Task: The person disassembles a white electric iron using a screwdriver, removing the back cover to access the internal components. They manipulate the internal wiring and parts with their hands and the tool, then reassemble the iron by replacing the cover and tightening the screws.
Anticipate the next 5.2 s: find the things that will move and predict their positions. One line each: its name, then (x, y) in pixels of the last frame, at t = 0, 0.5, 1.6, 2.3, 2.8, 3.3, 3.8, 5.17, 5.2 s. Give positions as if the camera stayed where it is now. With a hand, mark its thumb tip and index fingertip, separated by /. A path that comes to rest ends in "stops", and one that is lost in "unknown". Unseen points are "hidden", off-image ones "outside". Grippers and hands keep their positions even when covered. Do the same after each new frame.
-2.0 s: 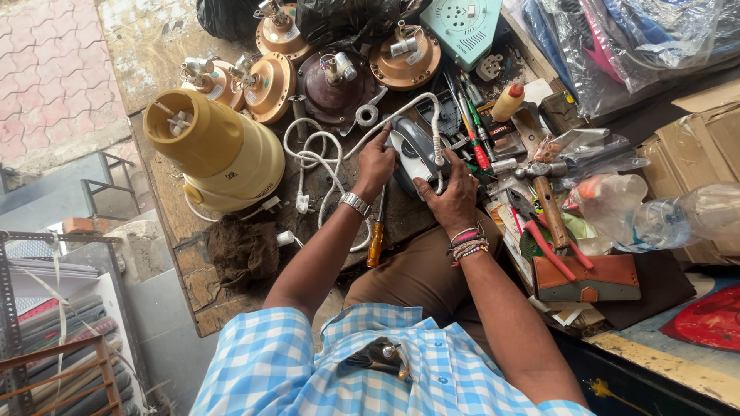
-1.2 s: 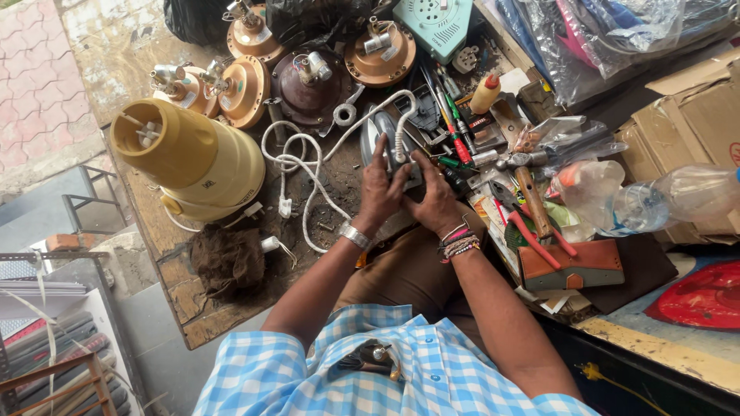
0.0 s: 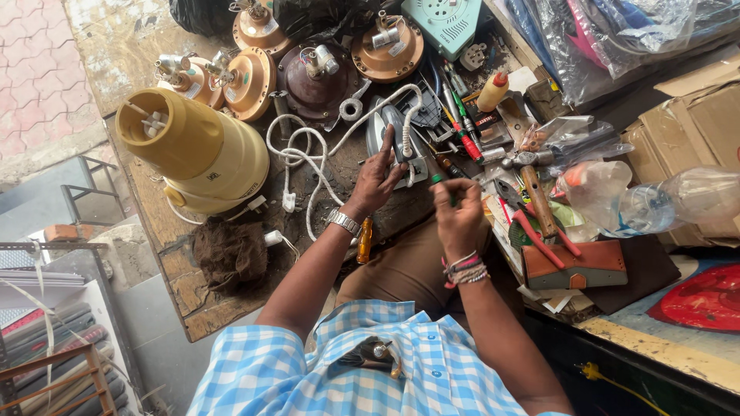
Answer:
white electric iron: (400, 148) (402, 149) (416, 157) (411, 160) (411, 151) (411, 151) (413, 152) (407, 154) (407, 154)
grey iron handle cover: (395, 128) (396, 127) (396, 138) (399, 123) (354, 128) (354, 137) (354, 137) (360, 173) (359, 172)
small green screwdriver: (437, 178) (414, 181) (396, 188) (452, 186) (455, 188) (463, 183) (510, 138) (509, 155) (509, 155)
white power cord with plug: (309, 158) (309, 158) (309, 158) (309, 158) (308, 162) (314, 166) (304, 175) stops
left hand: (407, 168)/(386, 124) (407, 169)/(387, 125) (419, 201)/(414, 188) (406, 125)/(389, 127) (363, 145)/(354, 136) (410, 189)/(406, 176) (424, 184)/(401, 149) (359, 226)/(345, 192) (357, 227)/(344, 192)
right hand: (439, 187)/(450, 183) (415, 189)/(414, 176) (398, 168)/(389, 170) (444, 189)/(448, 182) (446, 191)/(449, 182) (454, 189)/(459, 178) (510, 150)/(513, 130) (357, 260)/(370, 238) (353, 260)/(368, 237)

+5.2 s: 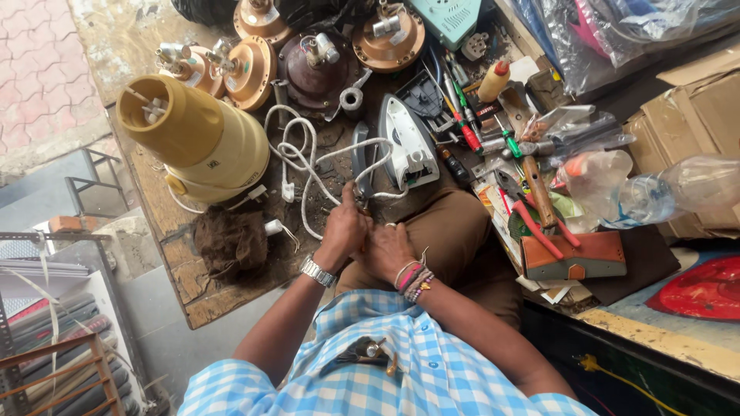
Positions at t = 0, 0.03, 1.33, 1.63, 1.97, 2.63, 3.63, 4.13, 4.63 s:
orange-handled screwdriver: (372, 222) (372, 222) (516, 124) (455, 88) (438, 83) (412, 93) (384, 73) (404, 78) (401, 78)
left hand: (360, 215)/(346, 181) (357, 215)/(345, 181) (426, 128)/(385, 115) (426, 140)/(410, 136) (431, 150)/(407, 133) (428, 145)/(407, 132) (423, 140)/(407, 141) stops
right hand: (357, 248)/(370, 227) (353, 248)/(369, 226) (525, 126)/(583, 100) (454, 99)/(484, 74) (438, 98)/(464, 64) (423, 106)/(427, 87) (363, 38)/(369, 60) (395, 61)/(417, 43) (393, 67)/(398, 47)

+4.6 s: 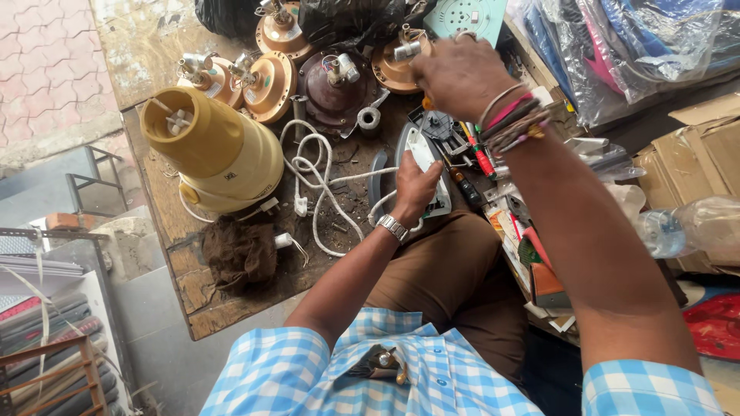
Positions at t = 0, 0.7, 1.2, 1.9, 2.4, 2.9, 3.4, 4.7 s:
orange-handled screwdriver: (428, 103) (423, 105) (422, 103) (422, 105) (427, 111) (424, 105) (427, 113) (502, 151)
right hand: (417, 91)/(423, 71) (412, 88)/(423, 80) (416, 102)/(403, 78) (413, 95)/(405, 63) (416, 85)/(438, 72) (421, 89)/(415, 70) (420, 101)/(428, 67) (506, 156)/(522, 135)

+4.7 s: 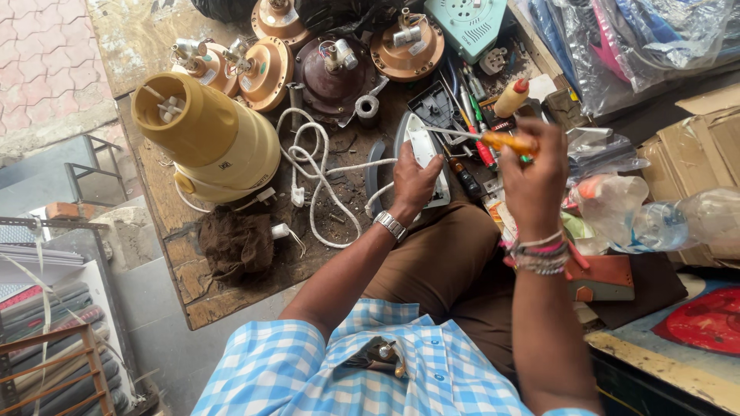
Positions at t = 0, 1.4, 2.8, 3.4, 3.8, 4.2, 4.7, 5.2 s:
orange-handled screwdriver: (504, 142) (471, 154) (471, 154) (471, 154) (472, 154) (502, 145) (460, 174) (453, 169)
left hand: (438, 156)/(421, 143) (440, 143)/(423, 131) (417, 151)/(405, 136) (414, 194)/(412, 163) stops
right hand: (508, 147)/(525, 125) (444, 196)/(448, 177) (448, 186)/(452, 181) (470, 181)/(480, 166) (469, 171)/(482, 157) (500, 151)/(512, 130) (454, 179)/(463, 139) (450, 174)/(454, 135)

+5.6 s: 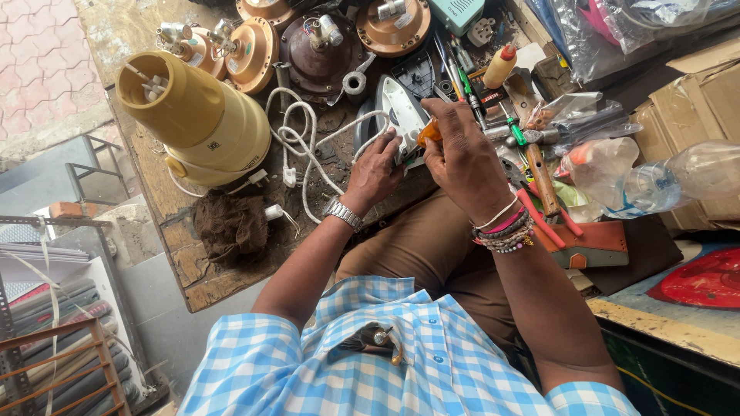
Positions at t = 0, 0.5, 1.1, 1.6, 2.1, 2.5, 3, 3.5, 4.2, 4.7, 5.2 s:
white electric iron: (402, 120) (402, 120) (401, 119) (400, 116) (394, 105) (401, 123) (397, 121) (403, 118) stops
orange-handled screwdriver: (429, 133) (426, 132) (423, 132) (417, 131) (413, 130) (410, 129) (413, 127) (415, 125) (413, 127) (411, 128) (418, 133)
left hand: (403, 168)/(399, 136) (403, 169)/(399, 136) (403, 169)/(399, 136) (401, 173)/(404, 138) (400, 173)/(400, 134) (400, 172)/(400, 136) (400, 173)/(399, 135) (393, 129)/(399, 122) (408, 112)/(406, 125) stops
right hand: (428, 142)/(426, 99) (427, 140)/(425, 99) (424, 139)/(421, 98) (411, 137)/(430, 116) (396, 124)/(400, 110) (403, 115)/(406, 108) (401, 118)/(396, 85) (407, 110)/(422, 90) (412, 120)/(423, 104) (413, 119)/(409, 101) (411, 127)/(428, 98)

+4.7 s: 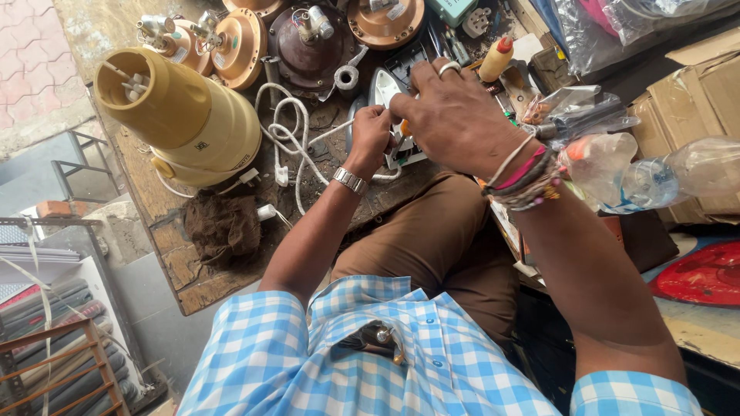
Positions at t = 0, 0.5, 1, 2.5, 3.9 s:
orange-handled screwdriver: (405, 128) (412, 133) (452, 150) (455, 148) (447, 134)
left hand: (394, 111)/(399, 121) (398, 108)/(400, 117) (398, 111)/(399, 120) (397, 112)/(392, 105) (397, 106)/(397, 107)
right hand: (407, 119)/(403, 100) (405, 126)/(423, 97) (446, 158)/(451, 141) (457, 158)/(460, 143) (449, 122)/(445, 107)

